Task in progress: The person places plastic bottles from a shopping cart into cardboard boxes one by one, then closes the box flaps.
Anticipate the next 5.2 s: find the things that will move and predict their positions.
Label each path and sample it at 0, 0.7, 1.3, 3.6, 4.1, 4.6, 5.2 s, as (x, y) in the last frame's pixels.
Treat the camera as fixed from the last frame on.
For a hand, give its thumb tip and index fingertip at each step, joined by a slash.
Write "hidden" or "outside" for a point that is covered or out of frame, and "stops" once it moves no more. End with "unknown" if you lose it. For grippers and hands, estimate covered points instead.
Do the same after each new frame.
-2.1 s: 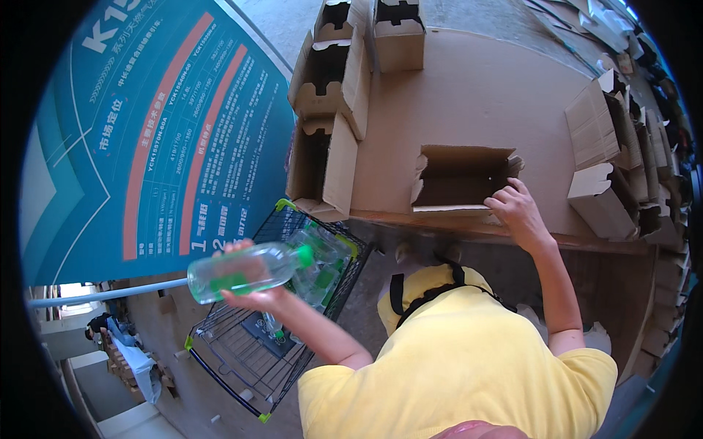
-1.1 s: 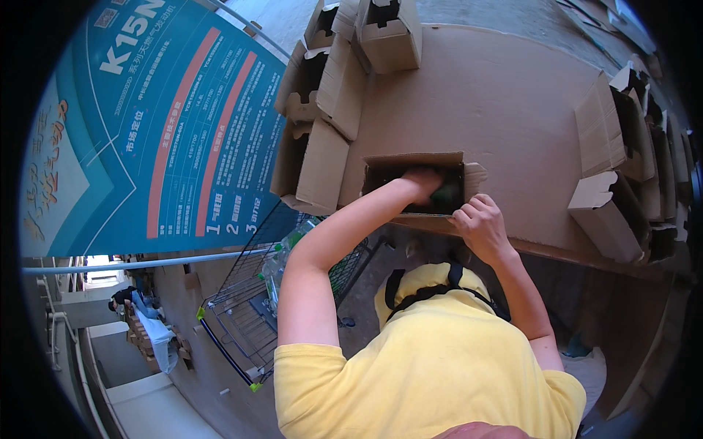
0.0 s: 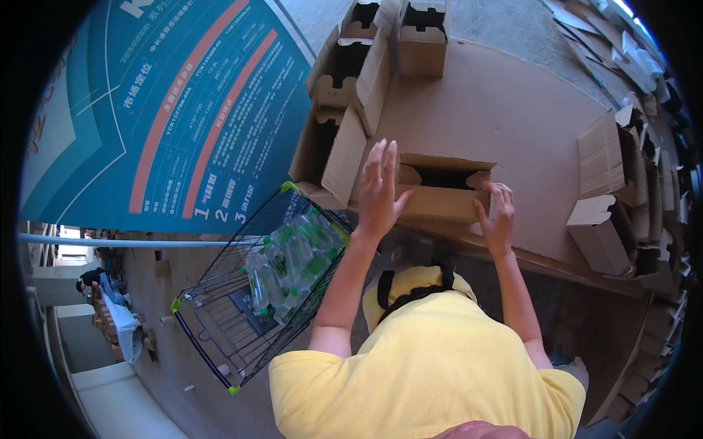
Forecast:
brown cardboard box: (442, 192) (448, 192) (441, 162) (403, 89) stops
brown cardboard box: (601, 234) (601, 234) (601, 234) (468, 185) (458, 196) (461, 199) (456, 205)
left hand: (409, 185)/(396, 147) (427, 218)/(446, 184) (431, 205)/(437, 168) (291, 266)/(287, 260) (332, 236)/(326, 236) (321, 234)/(321, 237) (233, 257)/(242, 206)
right hand: (478, 200)/(487, 184) (472, 214)/(495, 190) (464, 156)/(475, 143) (492, 213)/(477, 199) (476, 227)/(466, 210) (475, 235)/(466, 217) (471, 232)/(468, 215)

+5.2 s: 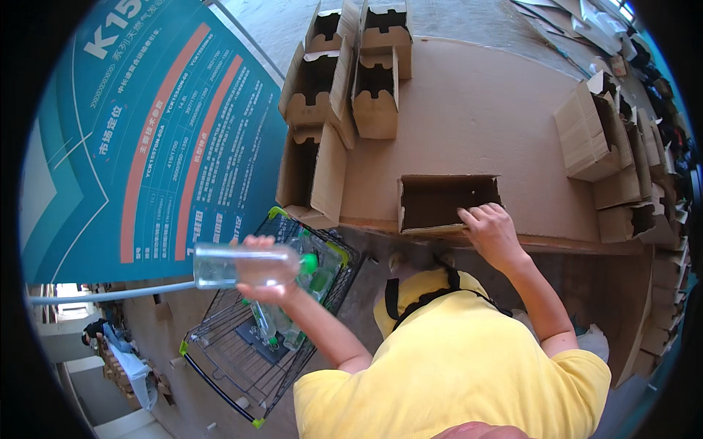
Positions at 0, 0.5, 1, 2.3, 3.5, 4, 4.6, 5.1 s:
brown cardboard box: (448, 204) (445, 200) (431, 199) (432, 200) (384, 169) (362, 160) (365, 167) (361, 167)
brown cardboard box: (591, 132) (591, 132) (591, 132) (591, 132) (591, 132) (591, 132) (591, 132) (563, 121)
clear plastic bottle with green cap: (253, 266) (469, 186) (440, 204) hidden hidden hidden hidden hidden
left hand: (234, 292)/(234, 239) (461, 217)/(459, 174) (423, 217)/(430, 197) (402, 205)/(402, 171) (396, 203)/(378, 178) (377, 191)/(358, 169) (368, 209)/(351, 184) (339, 238)/(329, 224)
right hand: (467, 228)/(461, 211) (468, 233)/(465, 225) (455, 234)/(449, 222) (462, 199)/(462, 169) (404, 173)/(410, 165) (370, 175)/(384, 158) (593, 142)/(607, 130) (560, 141)/(562, 140)

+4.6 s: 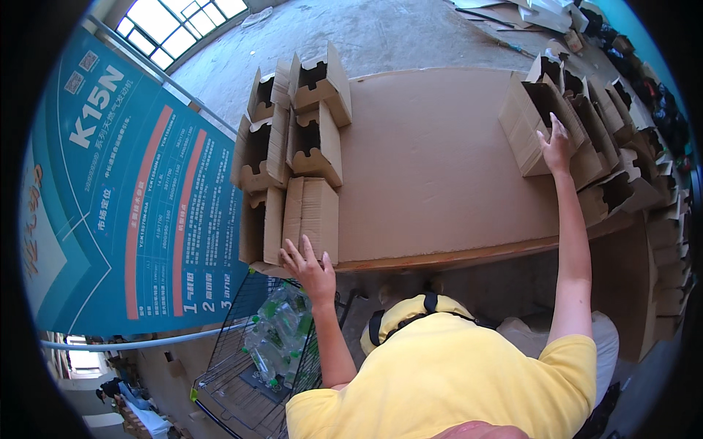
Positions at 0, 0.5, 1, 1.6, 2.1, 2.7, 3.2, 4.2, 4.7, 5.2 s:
brown cardboard box: (536, 125) (499, 121) (399, 208) (407, 223) (401, 223) (404, 219) (406, 218) (396, 217) stops
clear plastic bottle with green cap: hidden hidden hidden hidden hidden (227, 330) (420, 211) (404, 216) stops
left hand: (324, 255)/(304, 237) (297, 285)/(288, 275) (275, 329)/(274, 326) (329, 325)/(315, 321) (328, 331)/(318, 329) (227, 342)/(220, 312) (405, 238)/(407, 199) (400, 222)/(405, 211) (286, 321)/(288, 323) (326, 312)/(318, 313)
right hand: (538, 130)/(550, 112) (501, 142)/(503, 140) (453, 245)/(435, 234) (478, 258)/(459, 249) (447, 269)/(432, 251) (456, 251)/(457, 236) (464, 247)/(464, 245) (461, 242)/(460, 243) (459, 241)/(457, 236) (464, 250)/(458, 242)

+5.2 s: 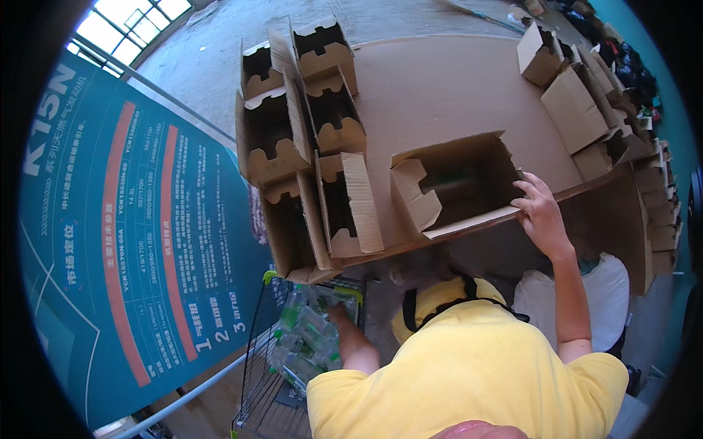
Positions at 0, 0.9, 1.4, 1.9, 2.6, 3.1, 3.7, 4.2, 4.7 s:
clear plastic bottle with green cap: hidden hidden (282, 355) (488, 158) (452, 213) stops
left hand: (342, 303)/(331, 306) (315, 293)/(322, 298) (276, 369)/(268, 353) (490, 190)/(473, 150) (450, 200)/(448, 175) (441, 228)/(438, 207) (333, 278)/(331, 269) (339, 342)/(329, 343) (355, 327)/(347, 324)
right hand: (521, 212)/(515, 205) (524, 215)/(515, 206) (517, 214)/(512, 207) (510, 212)/(506, 204) (557, 202)/(554, 185) unknown

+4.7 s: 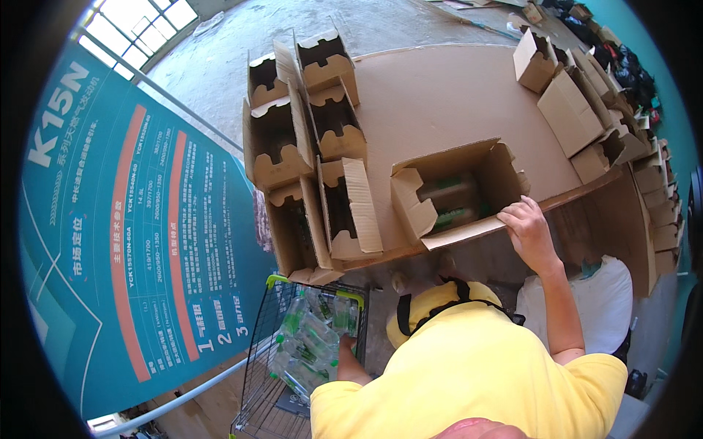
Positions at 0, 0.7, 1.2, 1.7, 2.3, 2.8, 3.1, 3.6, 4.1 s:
brown cardboard box: (458, 195) (451, 191) (449, 193) (443, 197) (450, 192) (439, 163) (438, 164) (415, 125) (371, 60)
left hand: (358, 336)/(349, 334) (322, 325)/(320, 319) (412, 211)/(392, 177) (411, 211)/(409, 182) (437, 215)/(435, 175) (462, 210)/(441, 172) (466, 218)/(442, 179) (445, 159)/(420, 131) (401, 75)/(374, 62)
right hand: (508, 223)/(501, 216) (512, 206)/(515, 164) (486, 187)/(494, 152) (480, 194)/(475, 171) (476, 217)/(490, 186) (463, 143)/(460, 116) (463, 200)/(466, 170) (430, 173)/(435, 144) (458, 185)/(456, 153)

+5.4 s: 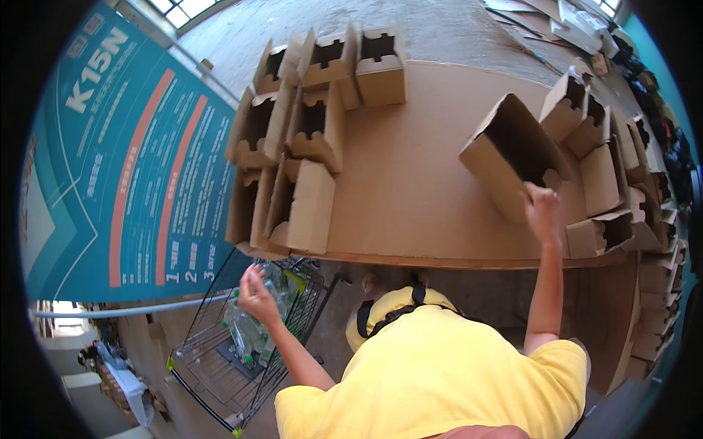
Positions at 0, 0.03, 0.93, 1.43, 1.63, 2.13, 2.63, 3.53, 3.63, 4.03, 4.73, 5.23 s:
brown cardboard box: (514, 156) (502, 155) (395, 226) (399, 226) (400, 225) (400, 226) (396, 222) (385, 211) (381, 212) (387, 219) (401, 204) (404, 211)
clear plastic bottle with green cap: hidden hidden hidden hidden hidden (245, 332) (190, 299) (395, 213) (401, 215) (408, 211) hidden hidden
left hand: (256, 268)/(257, 262) (246, 279)/(248, 272) (317, 319)/(307, 311) (305, 330)/(303, 321) (307, 330)/(303, 320) (278, 329)/(267, 325) (204, 332)/(203, 299) (371, 238)/(374, 201) (374, 237)/(380, 205) (389, 217)/(394, 209) (223, 276)/(227, 268) (288, 288)/(276, 290)
right hand: (523, 193)/(524, 184) (515, 198)/(515, 189) (443, 263)/(432, 255) (443, 261)/(445, 249) (443, 260)/(448, 248) (446, 263)/(444, 237) (437, 259)/(440, 232) (435, 247)/(444, 232) (436, 242)/(444, 233) (438, 248)/(443, 246) (453, 240)/(457, 237) (460, 249)/(461, 247)

